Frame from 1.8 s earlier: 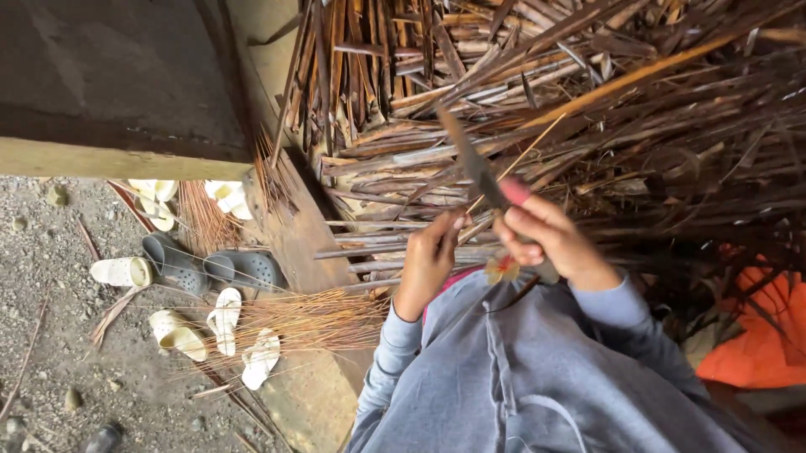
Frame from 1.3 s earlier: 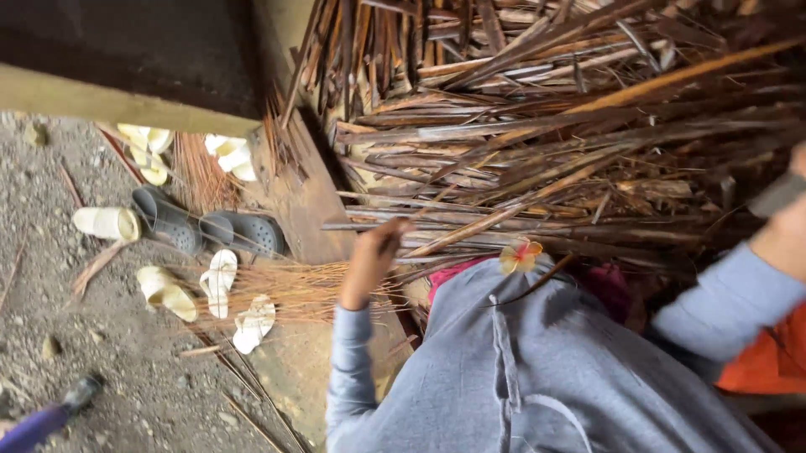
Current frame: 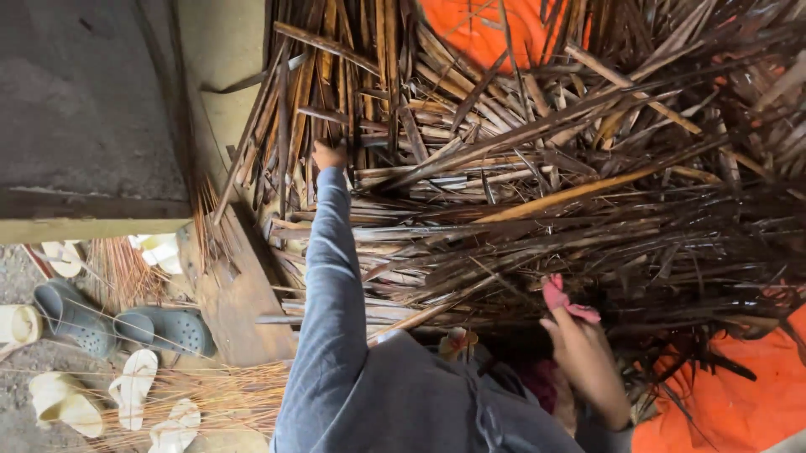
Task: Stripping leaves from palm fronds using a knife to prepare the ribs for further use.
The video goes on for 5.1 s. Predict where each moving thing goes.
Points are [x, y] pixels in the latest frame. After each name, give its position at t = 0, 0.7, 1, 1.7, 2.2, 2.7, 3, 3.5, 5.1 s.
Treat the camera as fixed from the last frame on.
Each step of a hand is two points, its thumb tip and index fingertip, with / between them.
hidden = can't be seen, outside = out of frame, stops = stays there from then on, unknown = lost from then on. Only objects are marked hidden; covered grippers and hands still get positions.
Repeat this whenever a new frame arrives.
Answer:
knife: hidden [513, 309] [482, 342] [452, 329] [454, 324] [437, 312] [491, 274] [442, 318] hidden
dried palm leaflet with rib: [327, 82] [332, 161] [321, 203] [552, 266] [556, 281] [525, 261] [516, 266] [526, 265] [474, 231]
left hand: [345, 139]/[321, 135] [324, 272]/[333, 267] [315, 331]/[337, 319] [439, 331]/[436, 345] [430, 324]/[436, 313] [422, 337]/[422, 346] [403, 345]/[395, 363] [387, 339]/[383, 354] [273, 285]/[279, 278]
right hand: [546, 325]/[541, 289] [515, 335]/[524, 287] [492, 393]/[506, 303] [469, 362]/[450, 319] [465, 337]/[458, 328] [450, 337]/[435, 319] [497, 303]/[489, 276] [452, 333]/[446, 298] unknown

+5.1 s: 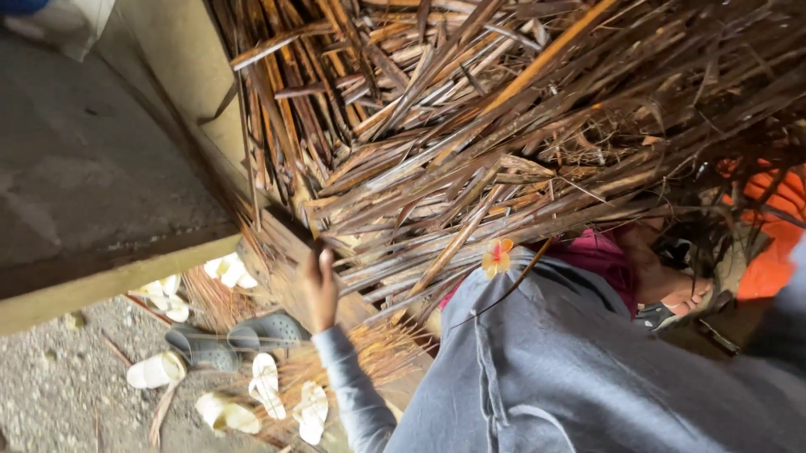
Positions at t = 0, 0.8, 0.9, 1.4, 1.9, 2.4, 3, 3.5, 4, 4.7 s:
knife: hidden [441, 231] [453, 205] [442, 239] [452, 216] [462, 229] [542, 133] [551, 132] [514, 158] [515, 159]
dried palm leaflet with rib: [485, 132] [496, 136] [489, 142] [468, 137] [468, 153] [482, 144] [508, 153] [515, 156] [547, 120] [533, 145]
left hand: [324, 255]/[328, 249] [420, 250]/[425, 269] [417, 254]/[422, 271] [420, 243]/[431, 249] [421, 253]/[437, 244] [420, 258]/[431, 258] [377, 281]/[394, 285] [436, 265]/[443, 247] [452, 232]/[463, 225] [414, 253]/[426, 256]

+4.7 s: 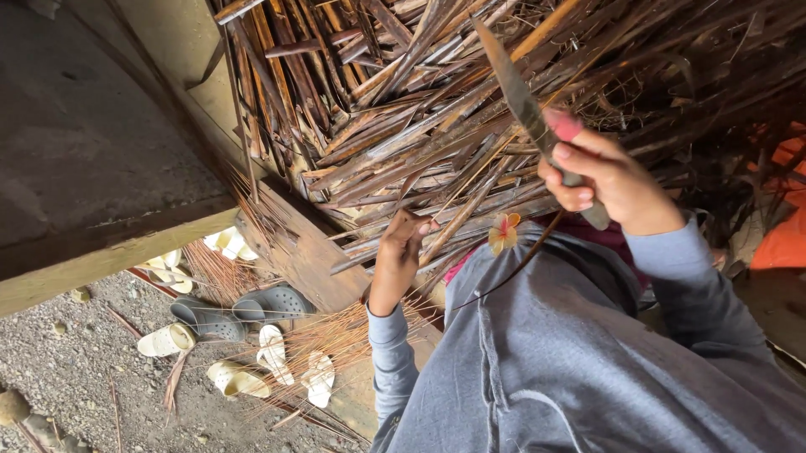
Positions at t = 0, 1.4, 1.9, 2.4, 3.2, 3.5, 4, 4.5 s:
knife: [535, 123] [616, 78] [719, 61] [618, 103] [477, 161] [447, 176] [452, 174] [472, 172]
dried palm leaflet with rib: [554, 107] [542, 147] [515, 170] [342, 304] [363, 169] [417, 184] [443, 198] [457, 185]
left hand: [423, 225]/[436, 229] [357, 282]/[370, 268] [319, 304]/[331, 293] [254, 293]/[257, 294] [357, 223]/[357, 220] [391, 220]/[391, 216] [440, 199]/[419, 170] [457, 191]/[467, 187]
right hand: [559, 154]/[538, 114] [626, 105]/[607, 57] [727, 35]/[751, 55] outside/[788, 51] [499, 183]/[490, 123] [469, 190]/[447, 147] [484, 193]/[457, 175] [499, 195]/[470, 166]

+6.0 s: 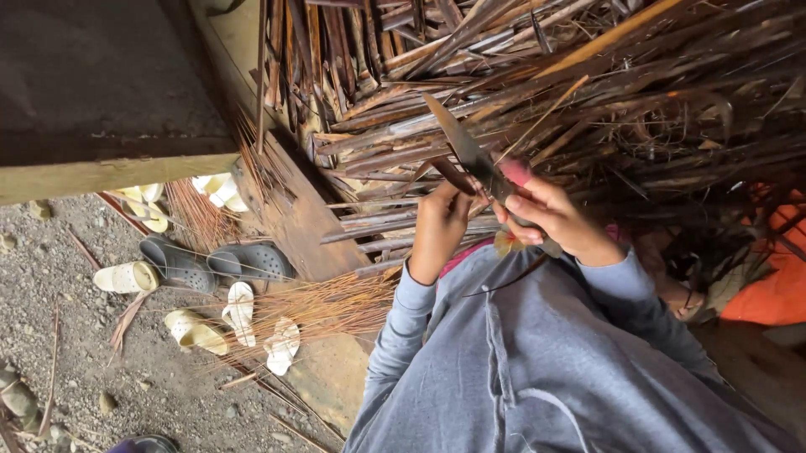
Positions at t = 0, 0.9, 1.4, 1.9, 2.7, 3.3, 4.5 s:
knife: [489, 176] [511, 161] [776, 72] [753, 93] [733, 84] [594, 102] [502, 197]
dried palm leaflet with rib: [504, 157] [490, 176] [313, 286] hidden hidden hidden hidden
dried palm leaflet with rib: hidden hidden hidden hidden outside [324, 52] [598, 95]
left hand: [475, 187]/[481, 194] [481, 190]/[480, 203] [303, 282]/[305, 283] [326, 215]/[328, 229] [412, 27]/[403, 21] [334, 166]/[344, 149] [473, 196]/[471, 196]
right hand: [510, 201]/[494, 161] [530, 190]/[521, 156] [770, 90]/[780, 71] [755, 107]/[752, 88] [716, 100]/[740, 72] [593, 139]/[604, 89] [514, 213]/[499, 206]

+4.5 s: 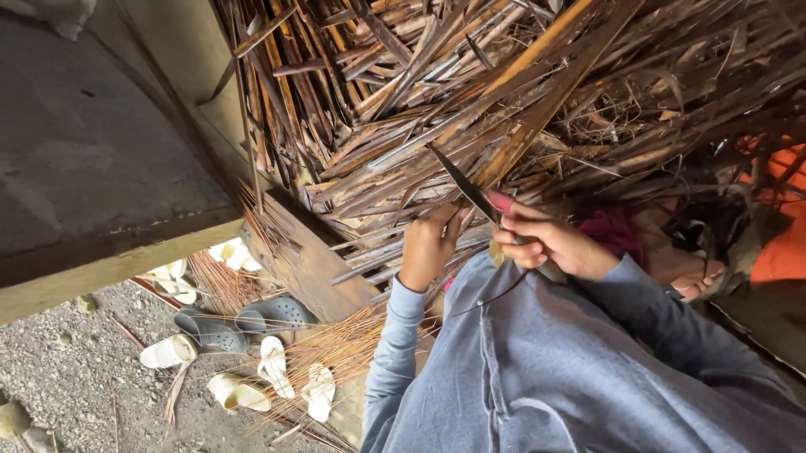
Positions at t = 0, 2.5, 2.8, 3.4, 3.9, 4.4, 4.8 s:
knife: [489, 210] outside [459, 160] [469, 167] [567, 80] [476, 180] [522, 135]
dried palm leaflet with rib: [554, 98] [504, 28] [495, 38] [552, 92] [556, 103] [549, 106] [544, 120]
left hand: [463, 215]/[461, 215] [393, 155]/[393, 133] [452, 161]/[455, 147] [452, 175]/[455, 175] [420, 200]/[429, 191] [436, 199]/[445, 192] [426, 211]/[431, 207]
right hand: [504, 223]/[489, 219] outside [478, 180]/[467, 140] [484, 185]/[466, 158] [564, 113]/[562, 113] [486, 192]/[469, 168] [534, 149]/[523, 117]

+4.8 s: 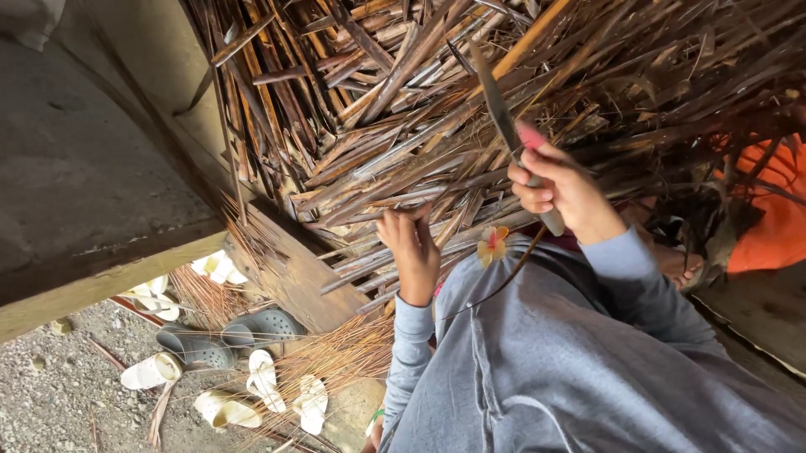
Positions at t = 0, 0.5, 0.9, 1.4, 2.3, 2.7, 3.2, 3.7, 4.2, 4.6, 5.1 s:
knife: [514, 141] [710, 79] [506, 166] [472, 182] [481, 164] [518, 116] [545, 106] [511, 129] [561, 110] [695, 109] [762, 94]
dried palm leaflet with rib: [535, 126] [517, 125] [517, 110] [507, 111] [504, 124] [503, 138] [503, 138] [525, 121] [511, 132] [485, 149] [451, 187]
left hand: [420, 218]/[426, 214] [368, 229]/[370, 221] [420, 195]/[431, 198] [433, 199]/[442, 214] [407, 220]/[416, 223] [376, 238]/[383, 241] [366, 237]/[371, 237] [423, 190]/[429, 183] [372, 215]/[373, 204] [316, 235]/[315, 228] [281, 251]/[277, 242]
right hand: [526, 154]/[513, 122] [737, 33]/[719, 41] [527, 184]/[506, 141] [493, 198]/[468, 166] [494, 177]/[475, 147] [531, 139]/[510, 95] [552, 127]/[538, 74] [527, 159]/[517, 111] [567, 123]/[564, 97] [747, 36]/[720, 49] outside

